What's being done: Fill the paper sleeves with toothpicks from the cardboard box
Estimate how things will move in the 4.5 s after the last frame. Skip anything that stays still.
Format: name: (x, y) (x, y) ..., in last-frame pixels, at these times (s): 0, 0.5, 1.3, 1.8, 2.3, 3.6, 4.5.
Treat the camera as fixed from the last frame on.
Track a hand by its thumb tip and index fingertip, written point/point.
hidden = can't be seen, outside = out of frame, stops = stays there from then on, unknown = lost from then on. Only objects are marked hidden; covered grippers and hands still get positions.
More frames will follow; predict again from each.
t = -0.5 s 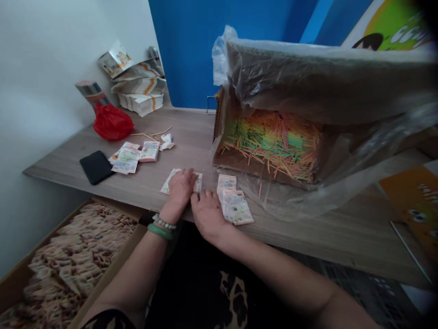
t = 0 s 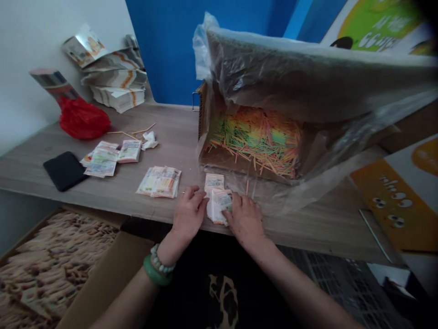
printed paper sleeve: (221, 205) (227, 193) (251, 188) (252, 186) (245, 182) (258, 153) (225, 181)
bunch of colored toothpicks: hidden hidden hidden hidden (265, 143) (251, 153) (247, 160)
left hand: (205, 197)/(207, 195) (214, 199)/(215, 188) (241, 185)/(237, 183) (244, 189)/(238, 188) (237, 185)/(233, 184) (244, 157)/(242, 151) (225, 182)/(224, 186)
right hand: (228, 209)/(233, 197) (232, 204)/(230, 197) (245, 182)/(236, 187) (280, 162)/(272, 158) (261, 145)/(257, 143) (246, 156)/(244, 155) (243, 145)/(244, 146)

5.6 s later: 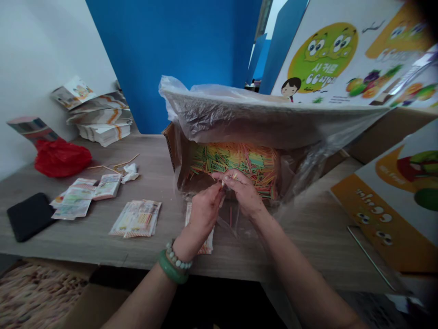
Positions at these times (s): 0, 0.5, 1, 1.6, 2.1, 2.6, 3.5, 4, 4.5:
printed paper sleeve: (220, 194) (230, 185) (209, 201) (201, 227) (196, 231) (203, 227) (202, 229) (212, 220) (211, 220)
bunch of colored toothpicks: hidden hidden hidden hidden hidden (229, 204) (241, 224) (221, 217) (217, 217)
left hand: (225, 192)/(228, 189) (234, 175)/(233, 175) (209, 192)/(207, 191) (200, 227)/(203, 223) (198, 222)/(193, 228) (203, 225)/(207, 226) (204, 223)/(206, 229) (212, 220)/(216, 227) (208, 220)/(211, 227)
right hand: (225, 176)/(224, 182) (233, 166)/(224, 166) (231, 198)/(229, 198) (229, 194)/(230, 193) (233, 195)/(229, 190) (231, 215)/(228, 216) (237, 223)/(234, 227) (225, 216)/(218, 221) (227, 219)/(219, 223)

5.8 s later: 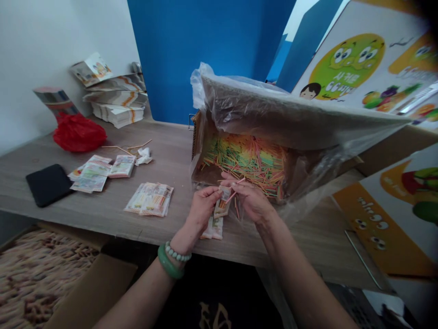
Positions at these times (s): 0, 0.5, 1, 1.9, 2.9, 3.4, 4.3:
printed paper sleeve: (222, 202) (227, 197) (223, 197) (181, 211) (164, 203) stops
printed paper sleeve: hidden hidden hidden (207, 219) (213, 205) (217, 206) (217, 198)
left hand: (227, 191)/(228, 192) (228, 186)/(226, 188) (221, 187)/(219, 188) (183, 199)/(187, 197) (219, 203)/(218, 199) (222, 205)/(220, 203) (223, 192)/(220, 192)
right hand: (230, 185)/(224, 185) (233, 180)/(228, 174) (227, 194)/(222, 187) (218, 219)/(214, 219) (238, 194)/(231, 192) (258, 180)/(253, 176) (239, 176)/(238, 174)

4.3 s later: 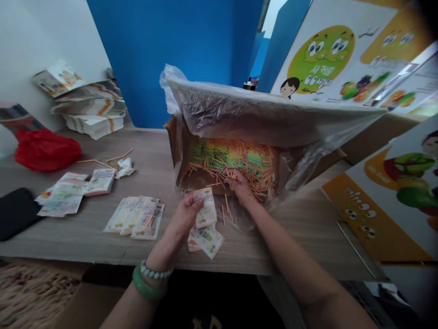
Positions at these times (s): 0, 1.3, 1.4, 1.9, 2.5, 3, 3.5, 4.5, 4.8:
printed paper sleeve: (205, 207) (192, 217) (193, 217) (188, 219) (185, 218) (178, 230) (167, 228) (156, 221) (156, 221)
printed paper sleeve: (209, 240) (209, 240) (209, 240) (209, 240) (209, 240) (209, 240) (209, 240) (209, 240) (207, 231)
bunch of colored toothpicks: (231, 177) (213, 195) (210, 193) (201, 200) hidden hidden hidden hidden hidden
left hand: (210, 200)/(207, 200) (193, 213)/(192, 220) (193, 213)/(190, 223) (201, 213)/(203, 220) (190, 206)/(192, 202) (187, 231)/(190, 224) (172, 213)/(175, 212) (195, 228)/(197, 231) (198, 222)/(194, 232)
right hand: (227, 180)/(226, 177) (209, 184)/(211, 188) (206, 182)/(208, 186) (194, 197)/(193, 202) (195, 205)/(188, 198) (189, 228)/(191, 234) (219, 213)/(217, 212) (237, 209)/(234, 209) (228, 209)/(225, 210)

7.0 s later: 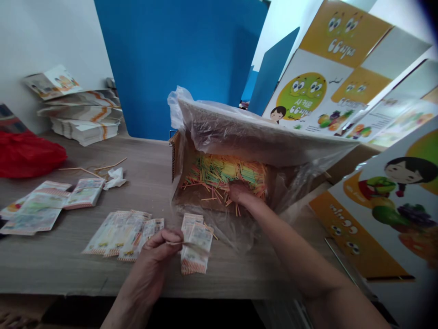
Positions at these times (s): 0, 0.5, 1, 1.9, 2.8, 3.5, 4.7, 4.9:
printed paper sleeve: (193, 248) (188, 254) (186, 249) (197, 248) (196, 242) (194, 245) (155, 243) (153, 232)
bunch of colored toothpicks: hidden hidden (219, 190) (218, 197) (200, 218) (195, 223) hidden hidden
left hand: (181, 243)/(174, 243) (187, 251)/(182, 231) (192, 240)/(190, 239) (199, 237)/(199, 235) (198, 240)/(188, 252) (200, 237)/(197, 246) (152, 229)/(158, 234) (146, 219)/(151, 217)
right hand: (231, 193)/(227, 191) (237, 184)/(234, 182) (213, 196)/(214, 193) (216, 198)/(213, 196) (196, 212)/(200, 211) (188, 227)/(191, 226) (177, 258)/(169, 264) (161, 265)/(157, 259)

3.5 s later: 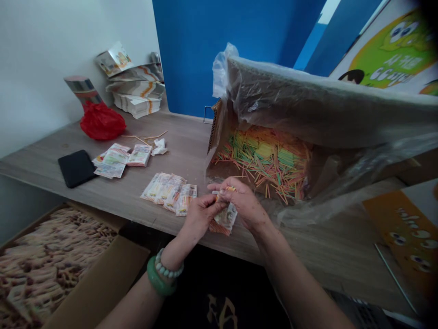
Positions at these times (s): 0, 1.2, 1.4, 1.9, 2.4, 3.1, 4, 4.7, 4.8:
printed paper sleeve: (224, 207) (190, 201) (188, 194) (181, 191) (175, 194) stops
printed paper sleeve: hidden (226, 209) (226, 209) (226, 209) (233, 213) (230, 204) (250, 226) stops
left hand: (230, 203)/(226, 210) (188, 189)/(193, 195) (183, 182)/(187, 181) (188, 196)/(189, 193) (227, 214)/(218, 210) (212, 204)/(212, 205) (236, 219)/(244, 223) (240, 217)/(244, 218) (239, 217)/(243, 219)
right hand: (220, 192)/(222, 192) (206, 217)/(201, 219) (194, 219)/(190, 214) (202, 224)/(194, 221) (242, 223)/(233, 218) (237, 206)/(235, 205) (285, 204)/(276, 201) (290, 216)/(281, 213) (285, 202)/(275, 198)

